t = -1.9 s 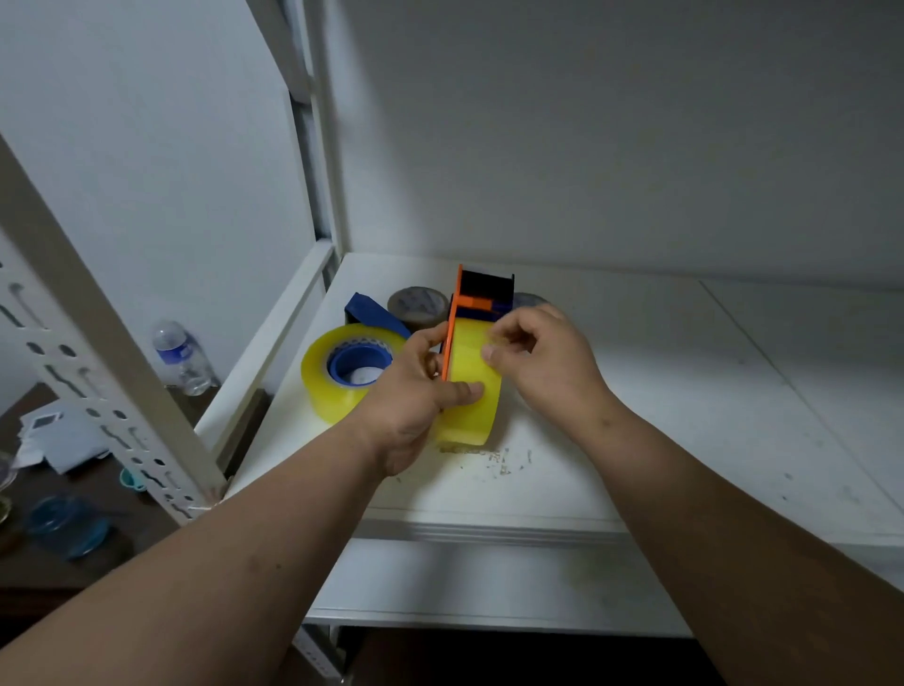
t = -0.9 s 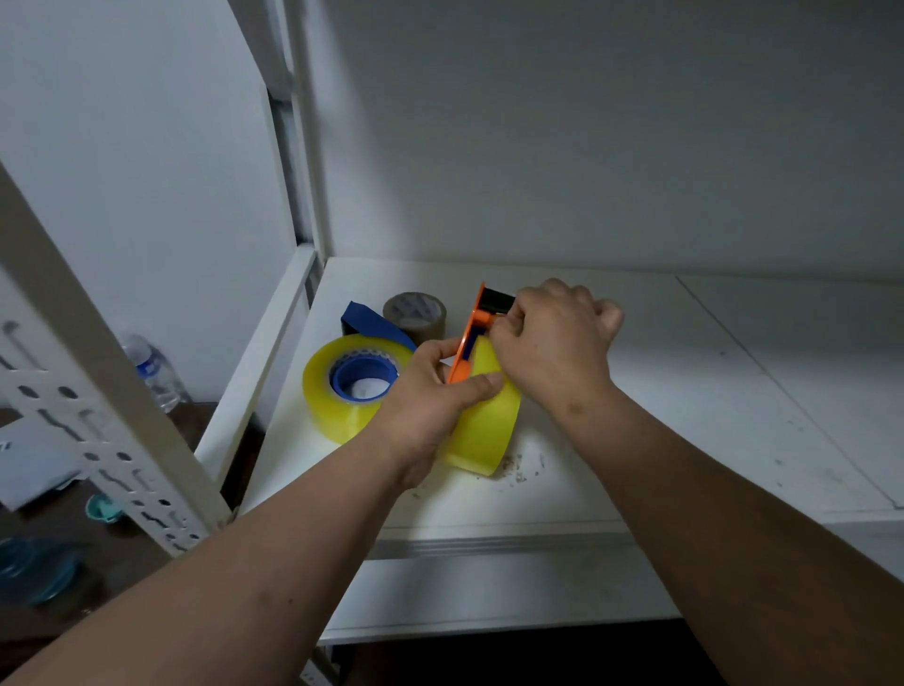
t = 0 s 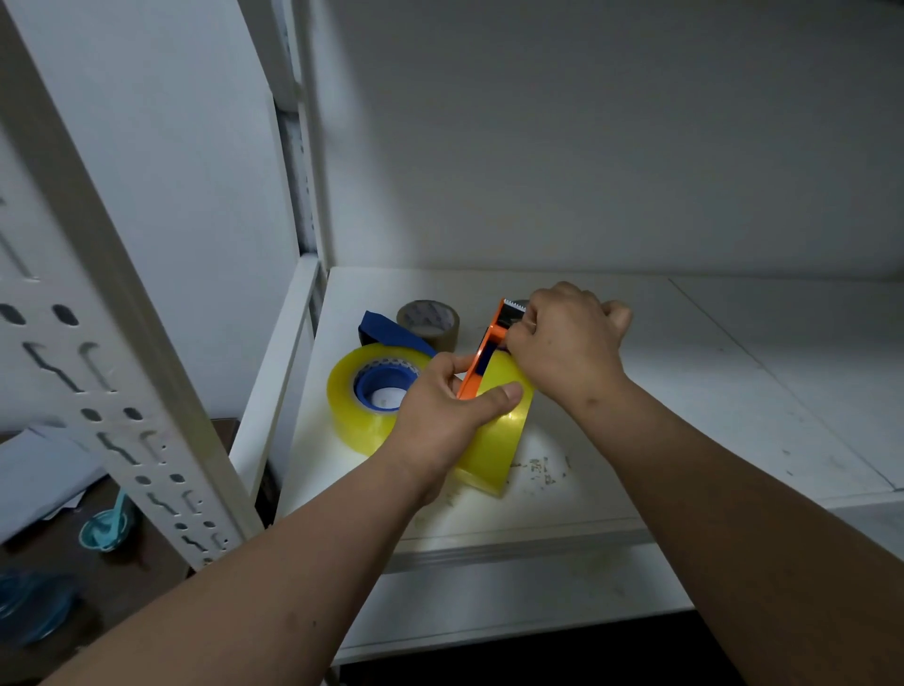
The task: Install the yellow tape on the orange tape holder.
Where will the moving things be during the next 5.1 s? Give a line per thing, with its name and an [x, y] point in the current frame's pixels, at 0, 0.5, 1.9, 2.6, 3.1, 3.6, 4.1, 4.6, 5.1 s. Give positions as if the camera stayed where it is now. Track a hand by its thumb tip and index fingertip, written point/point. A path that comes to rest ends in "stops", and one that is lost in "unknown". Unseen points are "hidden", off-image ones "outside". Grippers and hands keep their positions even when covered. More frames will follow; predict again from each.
orange tape dispenser with yellow tape roll: [497, 400] [484, 395] [483, 401] [505, 405] [506, 402] [508, 401] [510, 403] [510, 406] [512, 412]
left hand: [521, 388]/[492, 363] [504, 345]/[481, 358] [502, 354]/[482, 372] [512, 387]/[504, 372] [509, 383]/[500, 371] [514, 379]/[505, 370] [520, 382]/[511, 369] [530, 393]/[517, 384] [537, 408]/[520, 388]
right hand: [531, 319]/[536, 334] [513, 308]/[522, 324] [512, 297]/[527, 312] [539, 284]/[548, 295] [535, 299]/[547, 308] [561, 331]/[550, 306] [553, 339]/[555, 314] [574, 322]/[567, 315] [557, 336]/[581, 333]

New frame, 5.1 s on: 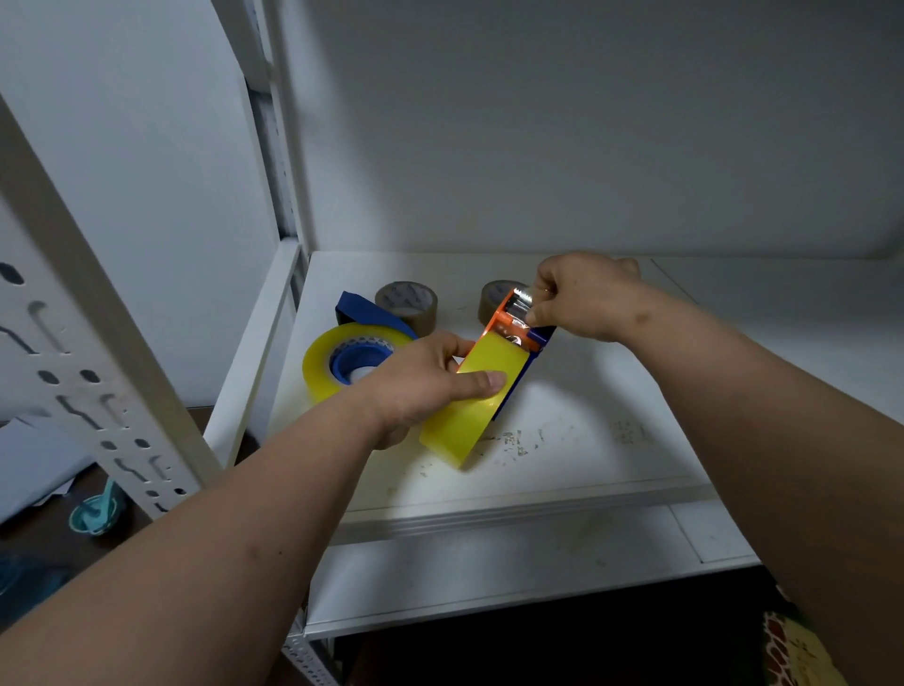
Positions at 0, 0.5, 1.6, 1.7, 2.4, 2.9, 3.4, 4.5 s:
orange tape dispenser with yellow tape roll: [482, 383] [488, 385] [486, 378] [486, 377] [479, 373] [479, 372] [484, 370] [482, 351]
left hand: [503, 377]/[490, 360] [510, 376]/[502, 363] [515, 343]/[483, 358] [514, 341]/[487, 361] [487, 342]/[475, 368] [488, 333]/[470, 371] [484, 330]/[496, 359] [486, 337]/[474, 364]
right hand: [526, 309]/[548, 306] [553, 314]/[561, 314] [554, 319]/[558, 319] [554, 316]/[556, 318] [537, 272]/[535, 272] [523, 260]/[522, 259] [524, 243]/[526, 244] [519, 191]/[524, 202]

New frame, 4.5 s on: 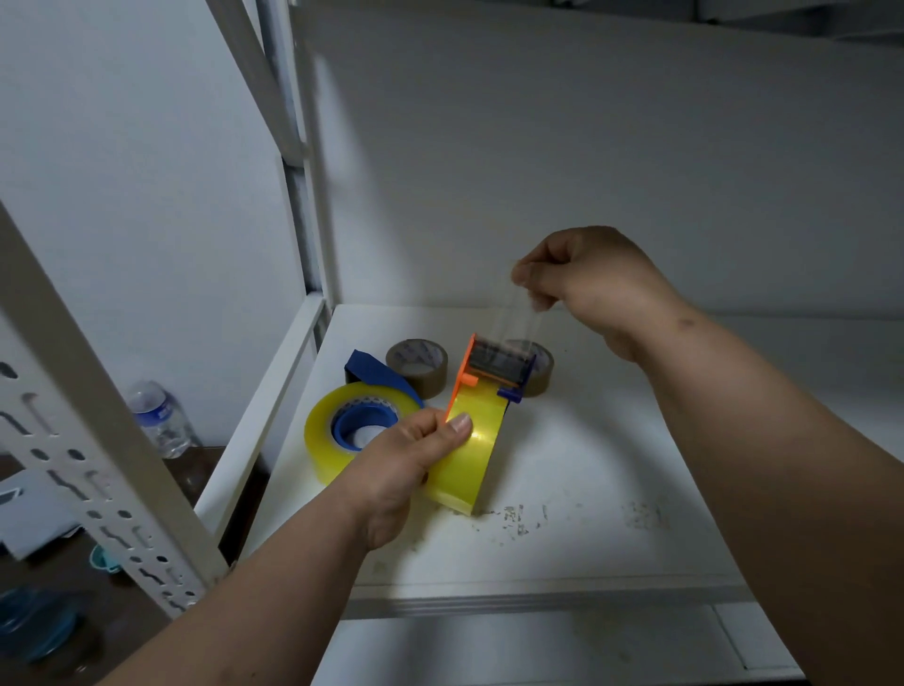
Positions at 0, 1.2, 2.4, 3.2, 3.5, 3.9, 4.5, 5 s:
orange tape dispenser with yellow tape roll: [473, 427] [490, 481] [480, 481] [481, 449] [501, 438] [504, 437] [517, 424] [546, 407]
left hand: [475, 414]/[471, 435] [478, 514]/[477, 487] [464, 501]/[487, 489] [424, 407]/[466, 427] [462, 400]/[487, 420] [501, 485]/[489, 416] [502, 461]/[490, 416] [522, 460]/[515, 400]
right hand: [513, 270]/[519, 280] [495, 401]/[495, 399] [514, 385]/[489, 398] [500, 448]/[510, 400] [522, 433]/[532, 418] [525, 414]/[541, 391] [518, 467]/[516, 437] [552, 438]/[543, 407]

